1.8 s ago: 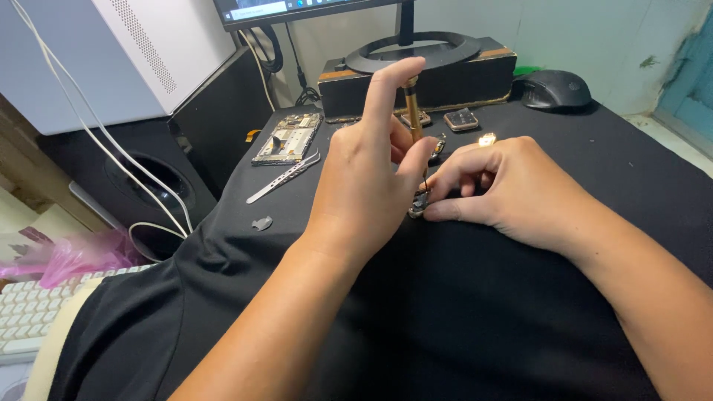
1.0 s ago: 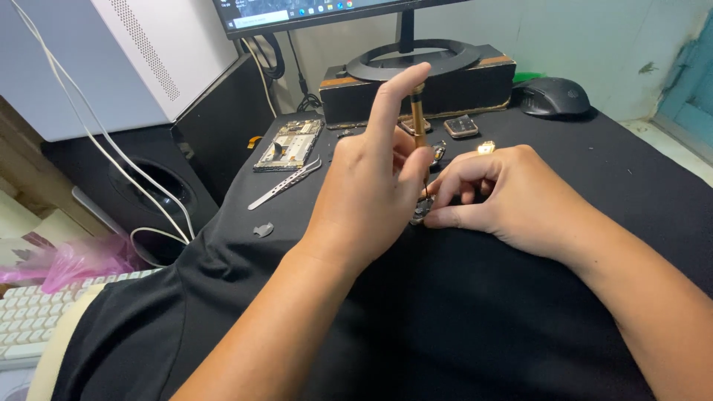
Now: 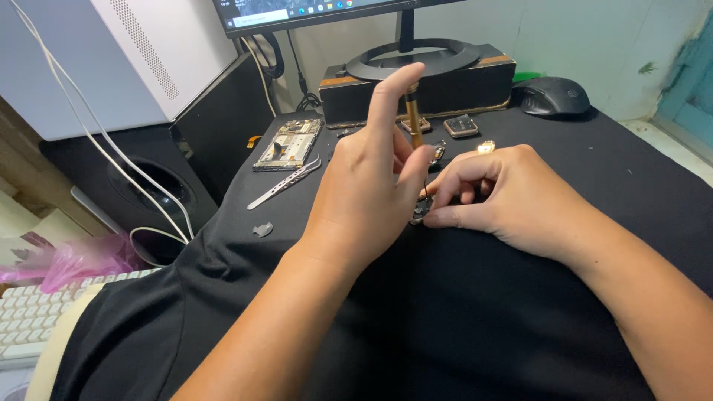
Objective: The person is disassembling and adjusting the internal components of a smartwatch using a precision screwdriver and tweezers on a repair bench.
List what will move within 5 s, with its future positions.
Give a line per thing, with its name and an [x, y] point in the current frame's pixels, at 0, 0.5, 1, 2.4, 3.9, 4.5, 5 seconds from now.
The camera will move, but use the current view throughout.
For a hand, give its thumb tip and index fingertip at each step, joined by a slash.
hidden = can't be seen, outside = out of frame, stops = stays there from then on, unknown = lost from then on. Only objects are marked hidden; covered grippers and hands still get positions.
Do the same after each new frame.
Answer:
gold precision screwdriver: [417, 129] [420, 130] [416, 132] [306, 133] [339, 139] [349, 143] [382, 150]
open gold smartwatch case: [423, 208] [423, 209] [426, 207] [421, 207] [419, 199] [434, 197] [436, 198]
left hand: [422, 156]/[420, 71] [426, 164]/[424, 68] [417, 165]/[414, 65] [332, 143]/[288, 102] [359, 148]/[346, 130] [370, 155]/[319, 90] [398, 161]/[363, 92]
right hand: [427, 223]/[440, 223] [426, 222]/[441, 223] [427, 223]/[442, 222] [427, 223]/[445, 214] [411, 221]/[414, 182] [420, 213]/[419, 194] [422, 218]/[423, 190]

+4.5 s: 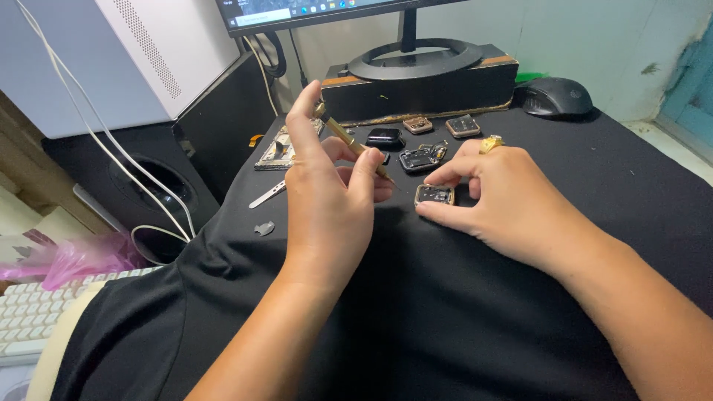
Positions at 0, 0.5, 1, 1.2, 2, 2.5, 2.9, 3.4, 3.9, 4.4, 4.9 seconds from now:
gold precision screwdriver: [350, 141] [383, 148] [402, 142] [413, 139] [417, 133] [413, 130] [416, 132] [415, 131] [415, 131] [411, 135] [411, 136]
left hand: [370, 153]/[320, 88] [399, 159]/[364, 90] [402, 163]/[400, 82] [422, 164]/[425, 79] [409, 151]/[428, 62] [414, 152]/[425, 67] [415, 152]/[429, 66] [411, 157]/[425, 63] [420, 154]/[431, 73] [419, 161]/[422, 73] [419, 162]/[419, 71]
right hand: [421, 212]/[420, 192] [422, 216]/[423, 188] [422, 216]/[420, 189] [424, 221]/[421, 192] [425, 219]/[434, 205] stops

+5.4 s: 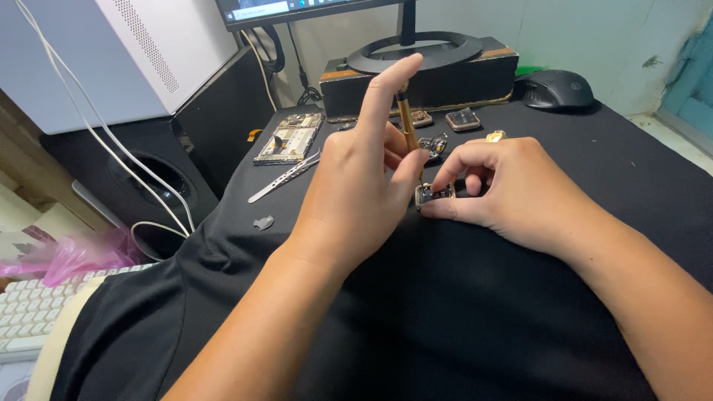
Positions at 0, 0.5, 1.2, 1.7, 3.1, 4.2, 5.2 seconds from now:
gold precision screwdriver: [409, 130] [408, 131] [399, 133] [340, 131] [391, 138] [434, 121] [422, 118]
left hand: [421, 158]/[415, 61] [413, 160]/[413, 59] [414, 163]/[396, 60] [367, 143]/[310, 85] [403, 154]/[372, 82] [432, 148]/[452, 64] [421, 140]/[430, 60]
right hand: [425, 213]/[437, 200] [425, 214]/[439, 201] [424, 214]/[438, 202] [432, 214]/[428, 188] [432, 212]/[431, 172] [434, 214]/[437, 200] [430, 214]/[434, 200]

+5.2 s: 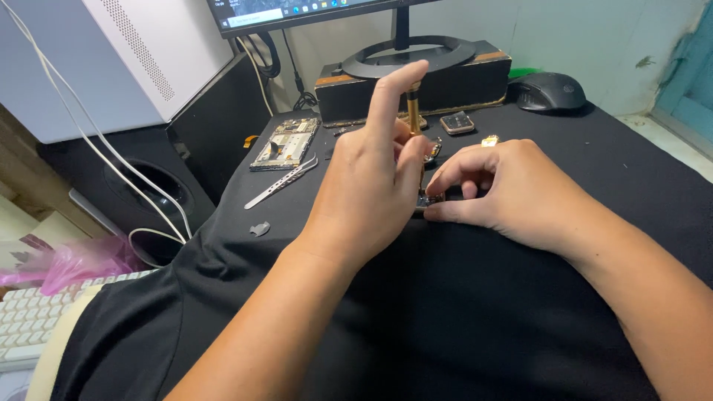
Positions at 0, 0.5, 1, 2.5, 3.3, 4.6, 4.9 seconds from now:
gold precision screwdriver: [414, 125] [414, 128] [415, 129] [411, 131] [412, 132] [327, 147] [332, 142]
left hand: [415, 146]/[422, 68] [424, 147]/[423, 75] [419, 156]/[423, 70] [415, 154]/[411, 65] [423, 162]/[418, 72] [345, 159]/[333, 145] [348, 154]/[338, 136]

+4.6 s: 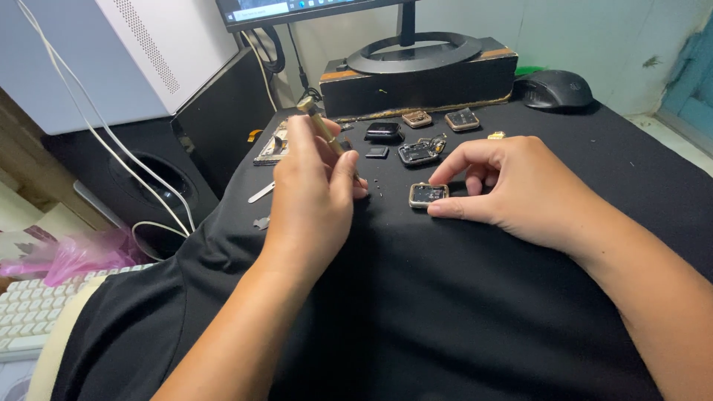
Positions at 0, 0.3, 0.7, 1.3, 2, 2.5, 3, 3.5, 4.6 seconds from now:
gold precision screwdriver: [331, 140] [337, 136] [376, 131] [394, 134] [431, 126] stops
left hand: [348, 153]/[337, 139] [352, 148]/[342, 130] [393, 151]/[351, 83] [408, 158]/[380, 83] [428, 155]/[446, 66] [430, 147]/[445, 64] [421, 144]/[443, 61] [426, 145]/[435, 64] [427, 159]/[436, 60]

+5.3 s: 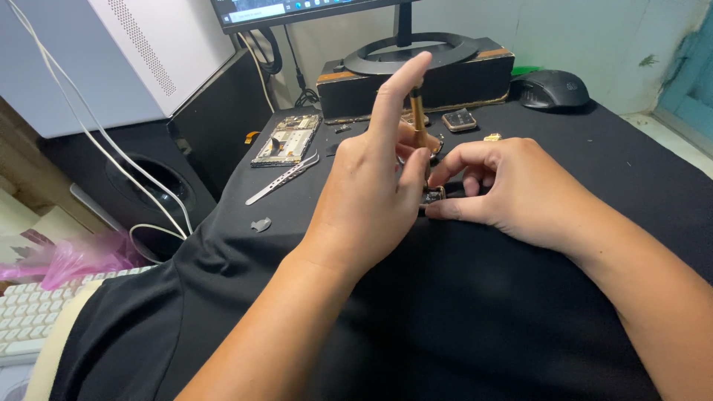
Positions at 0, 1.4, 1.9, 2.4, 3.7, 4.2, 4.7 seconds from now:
gold precision screwdriver: [420, 127] [315, 135] [369, 141] [374, 142] [270, 146] [275, 146] [283, 146]
open gold smartwatch case: [431, 196] [425, 197] [424, 196] [425, 196] [468, 169] [485, 144] [491, 139]
left hand: [418, 157]/[422, 58] [347, 154]/[284, 88] [396, 161]/[376, 139] [401, 157]/[376, 136] [280, 138]/[271, 141] [292, 142]/[280, 142] [296, 140]/[286, 142]
right hand: [428, 214]/[433, 196] [430, 214]/[431, 194] [429, 214]/[431, 189] [429, 214]/[431, 190] [469, 180]/[471, 166] [490, 152]/[491, 143] unknown

